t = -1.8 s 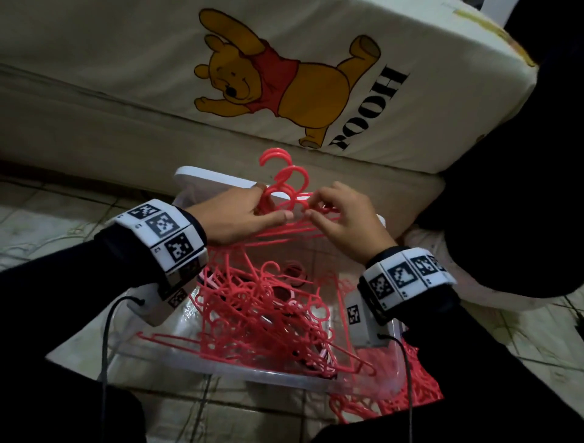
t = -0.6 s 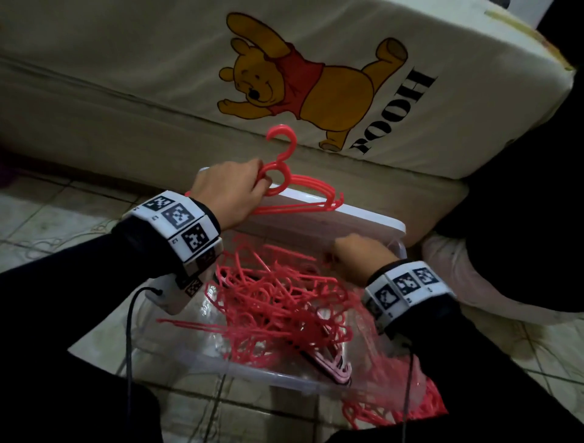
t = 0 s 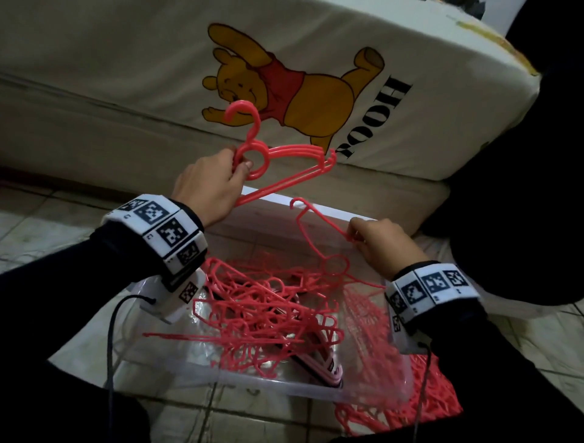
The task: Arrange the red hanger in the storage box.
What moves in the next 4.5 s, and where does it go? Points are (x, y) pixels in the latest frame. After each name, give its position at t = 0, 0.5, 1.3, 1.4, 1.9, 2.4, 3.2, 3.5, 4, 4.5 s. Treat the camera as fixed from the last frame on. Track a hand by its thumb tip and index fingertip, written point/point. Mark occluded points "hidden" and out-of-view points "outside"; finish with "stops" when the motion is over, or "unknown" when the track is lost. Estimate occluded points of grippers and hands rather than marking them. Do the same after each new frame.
bunch of red hangers: (254, 171) (260, 182) (276, 190) (269, 188) (264, 191) (253, 184) (253, 171) (250, 167) (244, 142) (265, 172)
red plastic hanger: (339, 256) (313, 203) hidden hidden hidden hidden hidden hidden hidden hidden
red plastic hanger: hidden hidden hidden hidden hidden hidden (261, 305) (246, 296) (304, 203) (310, 181)
left hand: (250, 159)/(240, 169) (251, 170)/(254, 183) (272, 180)/(270, 185) (267, 178)/(262, 182) (263, 187)/(256, 186) (255, 179)/(244, 180) (254, 165)/(248, 168) (251, 161)/(247, 162) (249, 120)/(243, 143) (273, 150)/(269, 169)
right hand: (356, 239)/(348, 235) (334, 208)/(338, 207) (290, 233)/(290, 237) (280, 261)/(278, 268) (242, 318)/(243, 317) (254, 311)/(257, 308) (261, 316)/(256, 312) (254, 302)/(245, 297) (309, 230)/(309, 226) (308, 215)/(308, 209)

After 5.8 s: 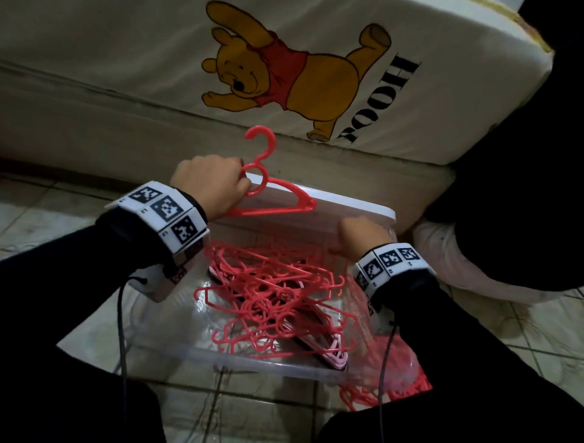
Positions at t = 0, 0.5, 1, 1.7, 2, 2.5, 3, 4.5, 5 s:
bunch of red hangers: (250, 189) (260, 195) (259, 198) (260, 195) (262, 194) (268, 185) (283, 187) (272, 190) (276, 172)
red plastic hanger: hidden hidden hidden (274, 303) (288, 289) (316, 230) (293, 208) hidden hidden
red plastic hanger: hidden hidden hidden hidden hidden hidden hidden (271, 271) (277, 254)
left hand: (248, 173)/(236, 176) (257, 178)/(248, 184) (259, 180)/(249, 186) (258, 178)/(250, 184) (263, 178)/(251, 180) (272, 176)/(259, 173) (303, 186)/(284, 187) (272, 183)/(265, 179) (279, 172)/(269, 168)
right hand: (330, 247)/(340, 235) (300, 317)/(307, 315) (291, 332)/(294, 326) (279, 310)/(281, 308) (295, 287)/(290, 287) (325, 195)/(309, 189) (311, 165)/(312, 160) (287, 271)/(282, 264) (298, 273)/(292, 267)

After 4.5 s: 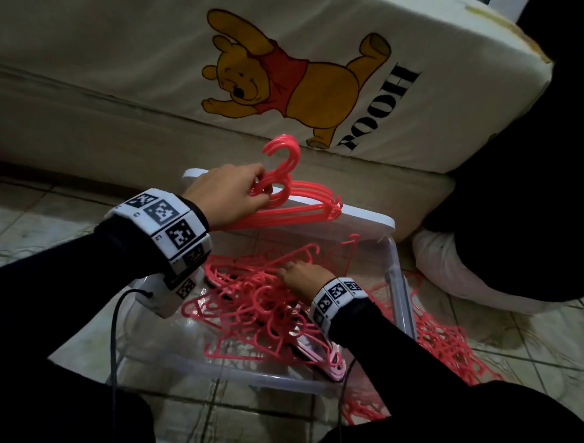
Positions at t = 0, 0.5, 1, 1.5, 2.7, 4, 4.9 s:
bunch of red hangers: (271, 197) (275, 180) (267, 166) (261, 157) (285, 205) (263, 191) (262, 192)
red plastic hanger: (269, 279) (275, 261) (275, 240) (295, 200) hidden hidden hidden
left hand: (271, 191)/(264, 187) (278, 179)/(268, 175) (283, 161)/(266, 156) (275, 134)/(258, 149) (296, 189)/(281, 188) (278, 183)/(250, 186) (279, 183)/(254, 185)
right hand: (286, 279)/(280, 271) (296, 281)/(290, 275) (262, 272)/(269, 261) (260, 211)/(267, 211) (328, 196)/(320, 180) (267, 306)/(266, 302) (278, 301)/(278, 297)

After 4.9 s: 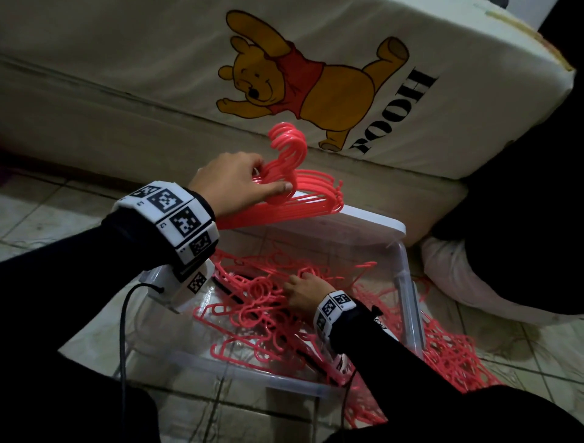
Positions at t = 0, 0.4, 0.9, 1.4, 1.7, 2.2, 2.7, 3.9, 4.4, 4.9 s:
bunch of red hangers: (276, 194) (283, 193) (281, 185) (302, 207) (291, 203) (288, 202) (281, 188) (272, 167) (286, 195) (292, 211)
red plastic hanger: (292, 279) (297, 278) (306, 268) (311, 216) hidden hidden hidden hidden hidden hidden
red plastic hanger: hidden hidden hidden hidden hidden (264, 318) (278, 311) (299, 264) (326, 264) (292, 296)
left hand: (293, 185)/(267, 185) (300, 186)/(272, 187) (302, 171)/(272, 179) (325, 203)/(305, 200) (295, 201)/(288, 189) (296, 198)/(285, 189) (291, 189)/(277, 179) (293, 172)/(273, 156) (292, 216)/(278, 186) (296, 230)/(281, 200)
right hand: (286, 302)/(285, 298) (292, 305)/(293, 299) (323, 257)/(320, 256) (331, 219)/(337, 211) (331, 239)/(340, 237) (281, 330)/(279, 328) (289, 296)/(278, 286) (332, 239)/(324, 232) (334, 235)/(350, 235) (300, 277)/(304, 280)

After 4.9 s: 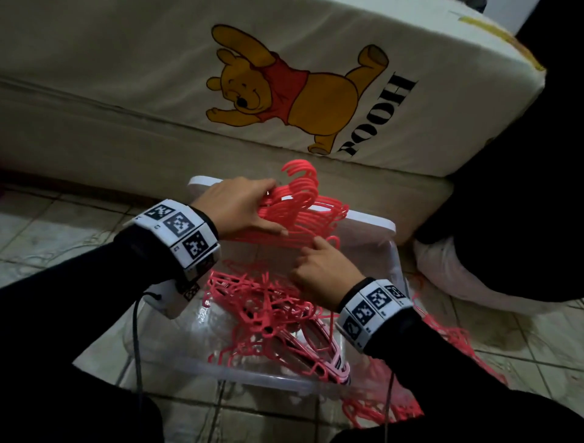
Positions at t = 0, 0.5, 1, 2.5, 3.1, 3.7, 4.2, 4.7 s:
bunch of red hangers: (283, 215) (279, 197) (282, 220) (288, 238) (273, 225) (271, 206) (302, 230) (288, 236)
red plastic hanger: (287, 297) (316, 274) (327, 275) (327, 279) (340, 272) (348, 260) (338, 266) (325, 272)
left hand: (288, 233)/(272, 205) (291, 213)/(265, 193) (278, 234)/(276, 200) (278, 256)/(280, 214) (263, 234)/(259, 207) (288, 213)/(266, 196) (319, 257)/(294, 212) (289, 251)/(279, 223)
right hand: (295, 279)/(299, 281) (309, 261)/(323, 236) (314, 256)/(335, 240) (315, 260)/(333, 252) (342, 250)/(346, 254) (349, 241)/(362, 239) (335, 241)/(352, 240) (321, 246)/(339, 248)

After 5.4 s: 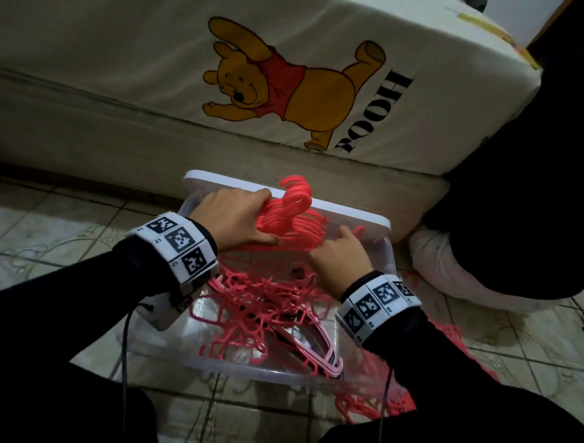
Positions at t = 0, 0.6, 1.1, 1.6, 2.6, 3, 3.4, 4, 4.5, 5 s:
bunch of red hangers: (274, 224) (255, 199) (249, 166) (282, 190) (292, 218) (273, 191) (274, 189) (269, 167) (269, 173) (270, 189)
red plastic hanger: (306, 279) (337, 246) (292, 248) (287, 214) hidden hidden hidden hidden hidden hidden
red plastic hanger: hidden hidden hidden hidden hidden (315, 267) (303, 269) (302, 237) (353, 279) (341, 238)
left hand: (285, 240)/(263, 213) (259, 197)/(246, 191) (272, 157)/(250, 156) (298, 172)/(280, 189) (302, 203)/(270, 200) (287, 183)/(253, 186) (289, 184)/(259, 183) (288, 159)/(258, 154) (286, 173)/(260, 161) (293, 201)/(261, 177)
right hand: (314, 260)/(315, 265) (353, 246)/(339, 238) (299, 239)/(296, 238) (281, 200)/(284, 205) (315, 216)/(315, 200) (334, 258)/(335, 256) (299, 263)/(304, 258) (296, 236)/(291, 232) (310, 283)/(305, 282) (298, 243)/(288, 240)

